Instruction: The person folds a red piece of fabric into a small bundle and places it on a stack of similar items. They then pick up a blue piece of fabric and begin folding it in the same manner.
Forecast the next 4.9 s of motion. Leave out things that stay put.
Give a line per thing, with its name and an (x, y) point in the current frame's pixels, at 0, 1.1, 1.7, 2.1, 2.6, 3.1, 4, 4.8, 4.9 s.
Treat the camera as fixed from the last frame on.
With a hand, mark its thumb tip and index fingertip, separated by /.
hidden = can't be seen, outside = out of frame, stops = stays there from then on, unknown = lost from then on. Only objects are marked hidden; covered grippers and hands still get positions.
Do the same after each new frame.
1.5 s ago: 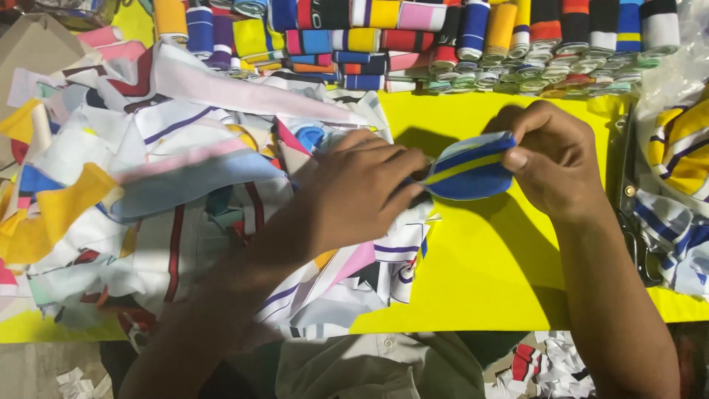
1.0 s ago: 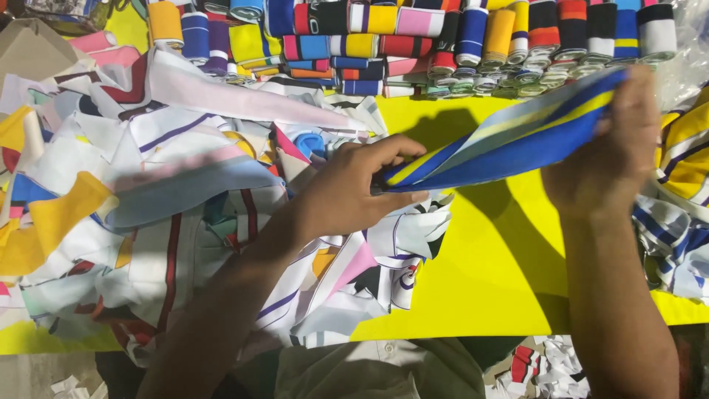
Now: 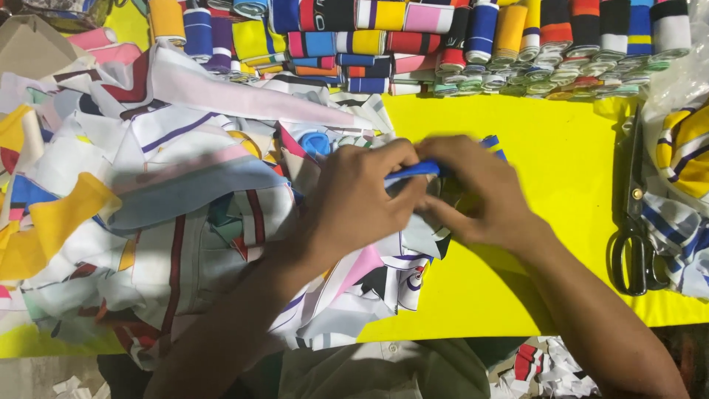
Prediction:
blue fabric strip with yellow stripe: (419, 171) (421, 168) (432, 164) (429, 162) (426, 161) (429, 157) stops
left hand: (423, 173)/(412, 176) (427, 159)/(413, 176) (426, 153)/(416, 164) (413, 160)/(422, 146) (387, 144)/(415, 134) (415, 159)/(422, 149) (417, 164)/(421, 151) (408, 158)/(422, 151) (419, 166)/(426, 152)
right hand: (422, 194)/(425, 149) (445, 163)/(427, 146) (449, 162)/(446, 145) (447, 167)/(437, 149) (455, 163)/(438, 146) (441, 167)/(434, 143) (445, 166)/(436, 148) (454, 171)/(438, 155) (447, 170)/(439, 154)

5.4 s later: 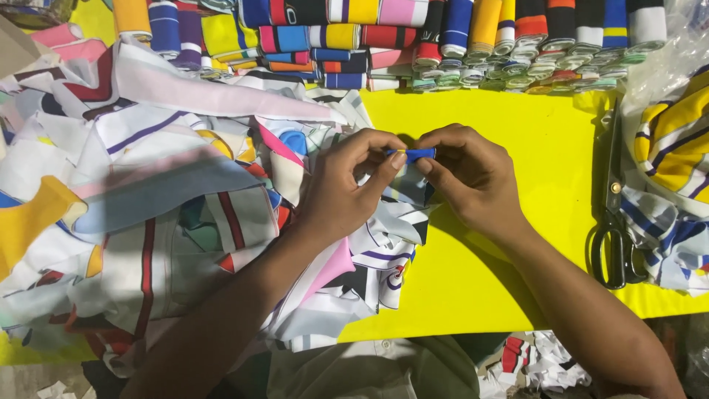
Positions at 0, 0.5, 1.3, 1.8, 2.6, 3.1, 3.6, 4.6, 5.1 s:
blue fabric strip with yellow stripe: (413, 156) (411, 155) (412, 155) (409, 160) (416, 154) (411, 161) (397, 169) (400, 163) (406, 164)
left hand: (399, 161)/(402, 149) (400, 162)/(402, 150) (397, 161)/(401, 151) (402, 167)/(402, 145) (392, 158)/(398, 145) (391, 167)/(400, 153) (364, 163)/(389, 156) (387, 172)/(388, 157) (392, 176)/(393, 161)
right hand: (423, 167)/(419, 143) (421, 167)/(414, 143) (426, 169)/(416, 150) (426, 162)/(416, 143) (429, 164)/(422, 143) (424, 170)/(417, 150) (419, 170)/(403, 157) (413, 175)/(404, 153) (416, 174)/(409, 154)

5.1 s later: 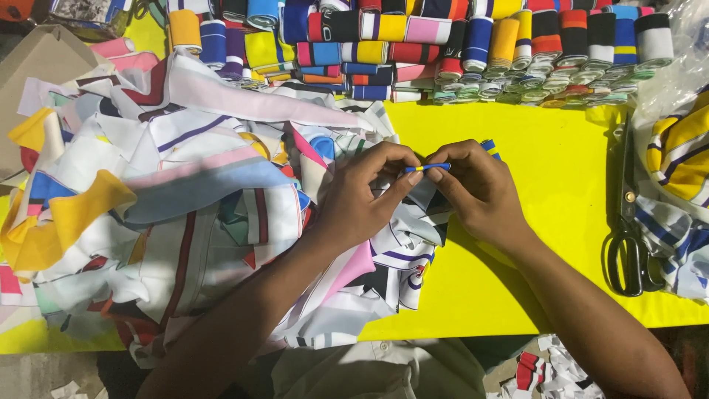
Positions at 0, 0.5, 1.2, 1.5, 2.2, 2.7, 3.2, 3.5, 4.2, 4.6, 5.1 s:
left hand: (416, 177)/(417, 164) (413, 174)/(412, 165) (411, 174)/(419, 165) (402, 179)/(418, 173) (417, 178)/(417, 160) (414, 176)/(420, 163) (414, 167)/(427, 156) (413, 173)/(427, 161) (415, 177)/(420, 163) (410, 173)/(415, 159) (414, 178)/(417, 156)

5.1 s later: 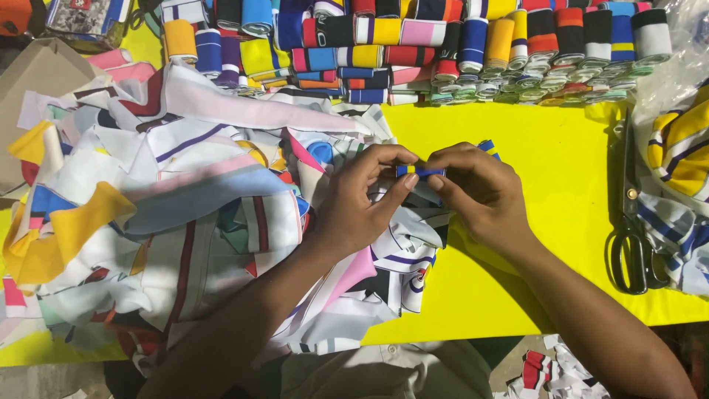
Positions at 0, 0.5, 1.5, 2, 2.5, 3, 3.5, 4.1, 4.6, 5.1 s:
blue fabric strip with yellow stripe: (420, 172) (422, 171) (426, 174) (421, 168) (419, 167) (417, 180) (425, 170) (423, 167) (413, 156) (422, 166)
left hand: (410, 180)/(413, 158) (409, 177)/(412, 168) (412, 181)/(408, 163) (412, 180)/(410, 164) (411, 176)/(413, 160) (438, 201)/(420, 148) (411, 176)/(414, 159) (410, 180)/(409, 157) (398, 165)/(403, 145) (404, 176)/(412, 157)
right hand: (435, 184)/(425, 162) (430, 183)/(424, 162) (443, 184)/(432, 168) (436, 180)/(432, 150) (435, 179)/(431, 158) (426, 187)/(415, 169) (440, 179)/(430, 159) (440, 178)/(432, 153) (423, 189)/(424, 127) (436, 178)/(430, 156)

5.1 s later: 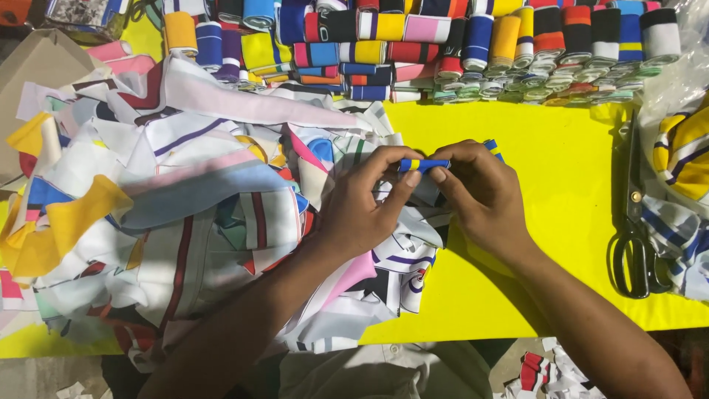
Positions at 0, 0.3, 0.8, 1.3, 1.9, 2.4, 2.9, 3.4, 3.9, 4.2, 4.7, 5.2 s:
left hand: (406, 175)/(415, 156) (403, 175)/(411, 158) (412, 182)/(414, 163) (420, 188)/(418, 145) (414, 183)/(420, 165) (414, 184)/(415, 161) (412, 174)/(412, 162) (413, 178)/(415, 163) (410, 175)/(412, 161) (407, 177)/(413, 166) (414, 181)/(414, 156) (411, 176)/(417, 162)

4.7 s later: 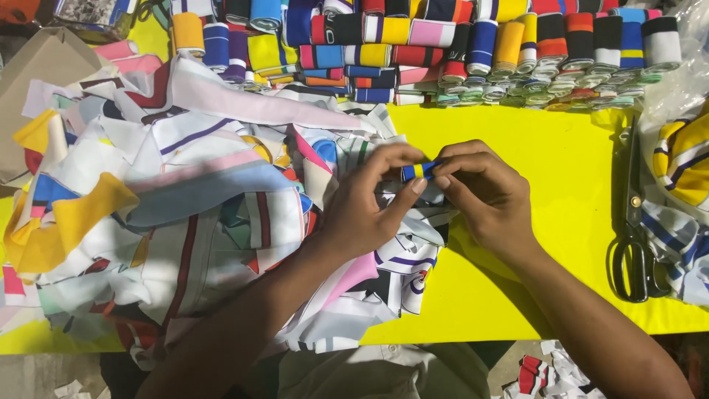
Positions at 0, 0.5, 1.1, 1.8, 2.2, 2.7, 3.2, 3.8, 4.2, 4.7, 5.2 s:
blue fabric strip with yellow stripe: (421, 171) (430, 172) (433, 171) (437, 181) (432, 172) (440, 176) (486, 149) (432, 174) (431, 177) (429, 178) (425, 180)
left hand: (417, 184)/(417, 159) (414, 179)/(420, 165) (414, 180)/(421, 164) (419, 194)/(427, 175) (422, 185)/(424, 162) (434, 197)/(422, 176) (439, 221)/(432, 220) (416, 187)/(419, 170) (414, 183)/(425, 169) (418, 188)/(422, 166) (414, 189)/(416, 173)
right hand: (443, 184)/(437, 170) (444, 183)/(441, 159) (442, 185)/(436, 161) (454, 185)/(446, 168) (446, 182)/(439, 158) (453, 182)/(447, 164) (508, 146)/(508, 131) (441, 187)/(434, 166) (444, 187)/(436, 166) (445, 190)/(439, 163) (440, 193)/(432, 168)

